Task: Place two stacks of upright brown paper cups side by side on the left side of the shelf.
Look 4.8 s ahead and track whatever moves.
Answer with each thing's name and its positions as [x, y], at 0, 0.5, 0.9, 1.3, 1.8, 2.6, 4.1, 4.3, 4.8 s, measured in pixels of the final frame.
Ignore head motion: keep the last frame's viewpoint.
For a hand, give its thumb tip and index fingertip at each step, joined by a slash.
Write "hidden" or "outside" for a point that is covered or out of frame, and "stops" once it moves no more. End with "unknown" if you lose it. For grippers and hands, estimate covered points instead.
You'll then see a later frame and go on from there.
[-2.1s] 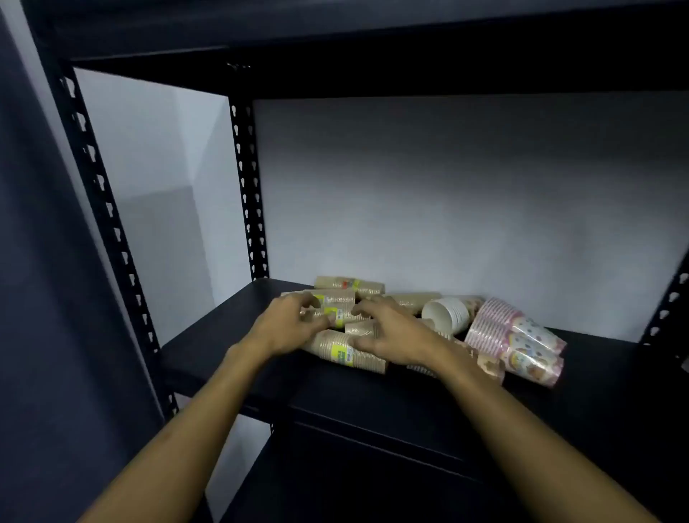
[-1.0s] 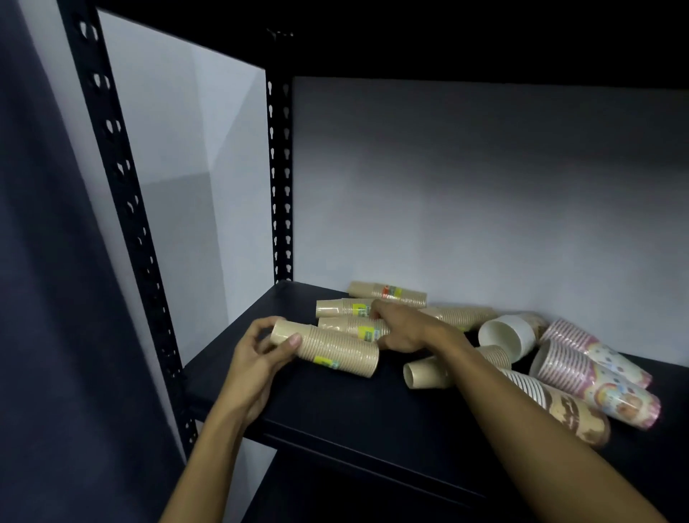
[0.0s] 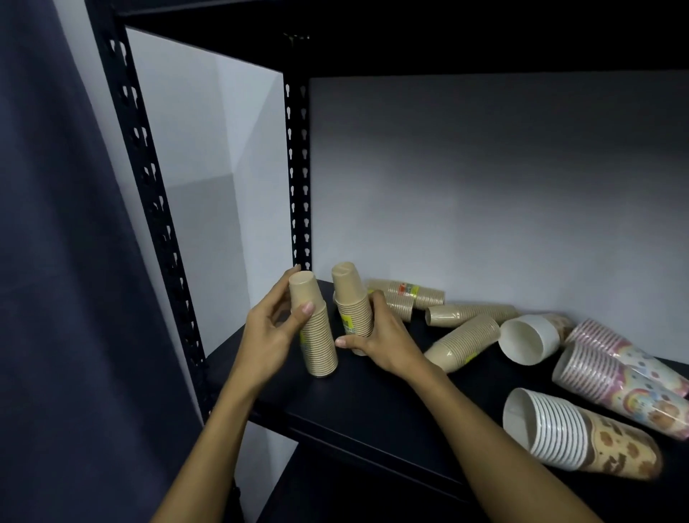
stack of brown paper cups: [313, 324] [321, 323] [317, 321] [316, 320] [313, 320] [309, 321] [262, 311] stops
stack of brown paper cups: [352, 307] [352, 314] [353, 312] [350, 314] [347, 314] [343, 316] [297, 305] stops
left hand: [313, 304]/[302, 267] [323, 302]/[318, 274] [329, 351]/[311, 317] [342, 352]/[313, 324] [317, 352]/[306, 318] [322, 355]/[302, 320] [283, 348]/[249, 311] [281, 365]/[240, 341] [381, 324]/[350, 318]
right hand: [339, 342]/[360, 308] [338, 346]/[350, 306] [336, 346]/[352, 306] [335, 347]/[345, 309] [335, 346]/[349, 319] [340, 347]/[339, 315] [293, 341]/[303, 311] [329, 346]/[327, 325] [456, 346]/[438, 318]

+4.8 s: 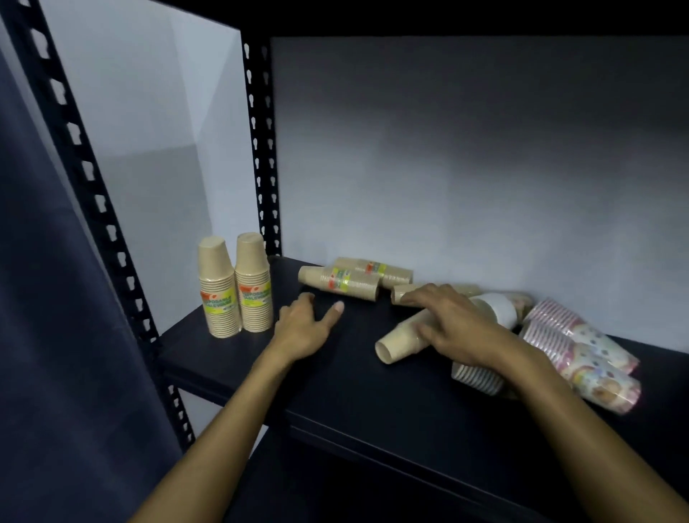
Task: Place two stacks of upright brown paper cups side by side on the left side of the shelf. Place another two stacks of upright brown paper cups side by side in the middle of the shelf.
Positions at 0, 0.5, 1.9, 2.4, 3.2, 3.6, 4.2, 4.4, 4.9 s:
stack of brown paper cups: [339, 281] [358, 286] [334, 291] [330, 292] [328, 293] [324, 290] [311, 268] stops
stack of brown paper cups: [415, 335] [417, 331] [372, 292] [367, 296] [360, 294] [357, 290] [340, 262] stops
left hand: [341, 301]/[314, 296] [348, 262]/[308, 264] [337, 323]/[321, 275] [342, 325]/[327, 293] [342, 333]/[327, 294] [335, 327]/[321, 291] [312, 308]/[306, 281] [310, 304]/[303, 279] [319, 298]/[291, 278]
right hand: [414, 324]/[398, 296] [424, 347]/[402, 307] [358, 326]/[380, 290] [364, 333]/[366, 300] [354, 333]/[365, 300] [353, 325]/[358, 295] [339, 297]/[338, 274] stops

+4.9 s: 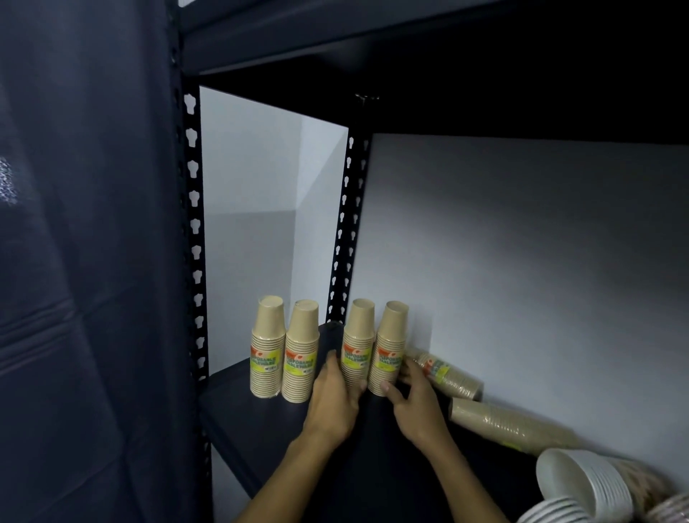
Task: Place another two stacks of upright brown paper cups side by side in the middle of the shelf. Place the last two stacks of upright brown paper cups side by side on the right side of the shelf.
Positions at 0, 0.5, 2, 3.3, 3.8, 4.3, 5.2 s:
stack of brown paper cups: [445, 374] [445, 374] [465, 385] [490, 392] [499, 403] [492, 401] [394, 404]
stack of brown paper cups: [511, 427] [511, 427] [497, 426] [561, 419] [561, 423] [549, 425] [436, 418]
left hand: [363, 384]/[340, 352] [378, 426]/[357, 389] [446, 382]/[462, 367] [473, 411]/[506, 423] [492, 404]/[525, 366] [525, 377]/[508, 348] [422, 391]/[418, 348]
right hand: [382, 386]/[392, 356] [393, 426]/[398, 399] [505, 437]/[489, 402] [544, 424]/[577, 398] [560, 406]/[584, 388] [540, 401]/[566, 391] [430, 399]/[453, 391]

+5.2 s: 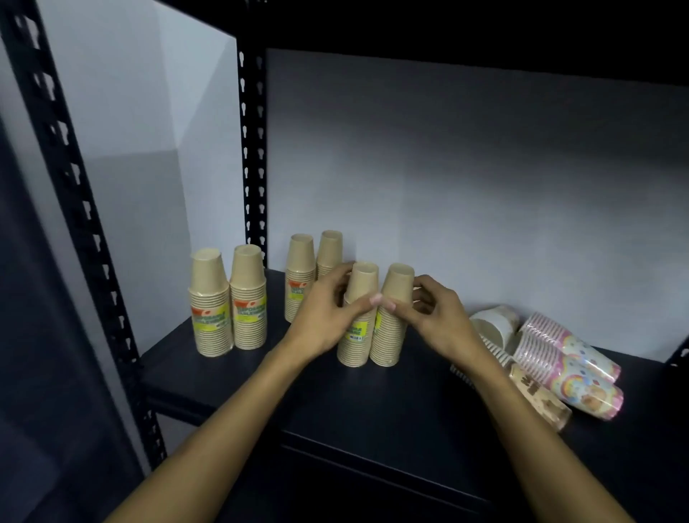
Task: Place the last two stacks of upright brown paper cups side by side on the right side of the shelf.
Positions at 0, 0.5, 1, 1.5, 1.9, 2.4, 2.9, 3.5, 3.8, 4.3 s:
stack of brown paper cups: [360, 315] [350, 313] [340, 312] [325, 322] [284, 328] [275, 327] [271, 323] stops
stack of brown paper cups: [392, 315] [386, 314] [380, 315] [362, 318] [320, 318] [310, 316] [307, 313] stops
left hand: [381, 297]/[366, 266] [354, 341]/[339, 302] [350, 351]/[334, 313] [341, 360]/[315, 325] [306, 367]/[277, 328] [303, 363]/[266, 339] [290, 359]/[254, 340] [284, 354]/[249, 339] [288, 356]/[249, 346] [338, 414]/[293, 382]
right hand: [386, 302]/[398, 292] [370, 346]/[390, 319] [361, 349]/[383, 318] [358, 358]/[355, 322] [322, 358]/[315, 313] [304, 362]/[316, 310] [311, 352]/[306, 318] [309, 350]/[307, 326] [311, 353]/[315, 324] [362, 405]/[353, 369]

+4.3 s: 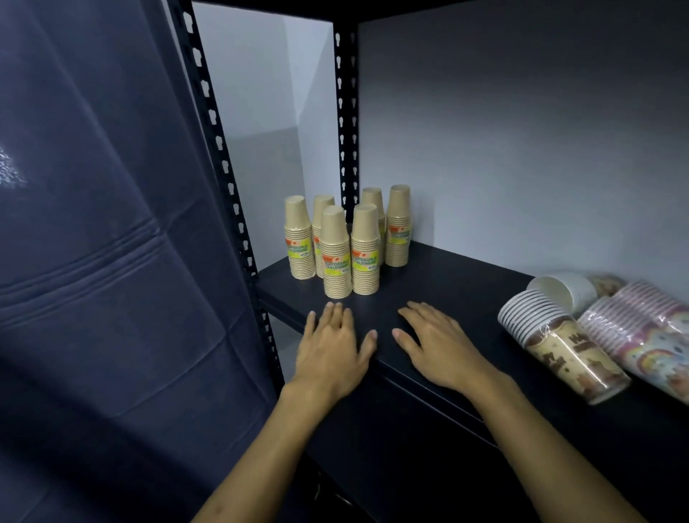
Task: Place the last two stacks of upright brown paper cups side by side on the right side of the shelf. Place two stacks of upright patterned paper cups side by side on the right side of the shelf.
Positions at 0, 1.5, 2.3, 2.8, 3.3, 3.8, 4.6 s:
stack of brown patterned cups: [562, 346] [562, 346] [573, 353] [562, 325] [565, 336] stops
stack of pink patterned cups: [641, 347] [641, 347] [664, 355] outside [678, 365] [675, 364] [665, 364]
left hand: [373, 327]/[347, 301] [448, 335]/[444, 306] [546, 367]/[592, 311] [566, 354]/[567, 291] [580, 354]/[567, 313] [563, 389]/[561, 318] [561, 388]/[548, 321]
right hand: [396, 327]/[400, 303] [526, 420]/[537, 395] [669, 399]/outside outside [675, 342]/outside [632, 391]/outside [623, 389]/outside

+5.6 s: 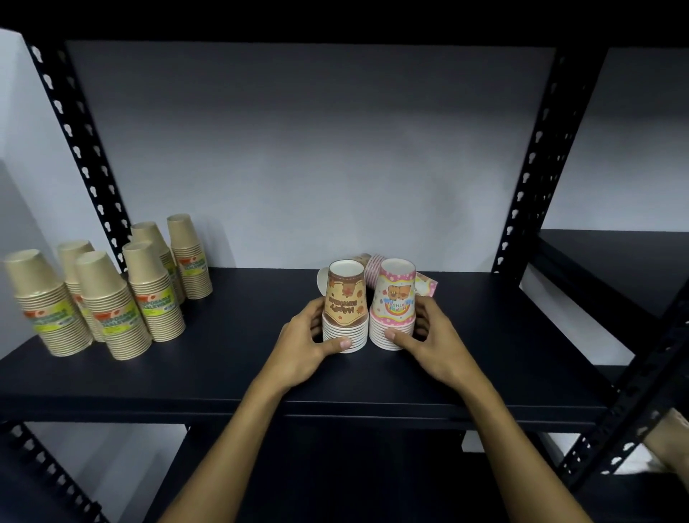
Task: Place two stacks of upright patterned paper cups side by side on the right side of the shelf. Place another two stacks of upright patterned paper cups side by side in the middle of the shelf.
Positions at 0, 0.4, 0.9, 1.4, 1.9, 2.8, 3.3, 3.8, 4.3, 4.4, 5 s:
stack of brown patterned cups: [346, 305] [380, 312] [435, 312] stops
stack of pink patterned cups: [393, 304] [430, 315] [487, 319] stops
stack of brown patterned cups: [324, 278] [324, 278] [324, 278] [324, 278] [324, 278] [296, 266] [289, 265] [290, 263] [284, 250] [284, 245] [280, 254]
stack of pink patterned cups: [375, 271] [375, 271] [375, 271] [375, 271] [375, 271] [353, 272] [353, 276] [344, 279] [336, 265] [336, 257] [333, 267]
left hand: [352, 345]/[335, 298] [385, 355]/[372, 306] [440, 356]/[421, 299] [410, 285]/[395, 244] [369, 249]/[358, 230] [324, 262]/[317, 250] [315, 259]/[310, 251] [316, 260]/[309, 252] [314, 260]/[305, 240] [314, 265]/[304, 239] [308, 283]/[305, 250]
right hand: [385, 335]/[402, 298] [422, 349]/[439, 314] [478, 356]/[499, 323] [512, 261]/[542, 234] [399, 240]/[411, 233] [353, 282]/[362, 260] [355, 253]/[395, 269] [346, 258]/[363, 273] [337, 255]/[349, 267] [336, 257]/[353, 253] [327, 281]/[352, 256]

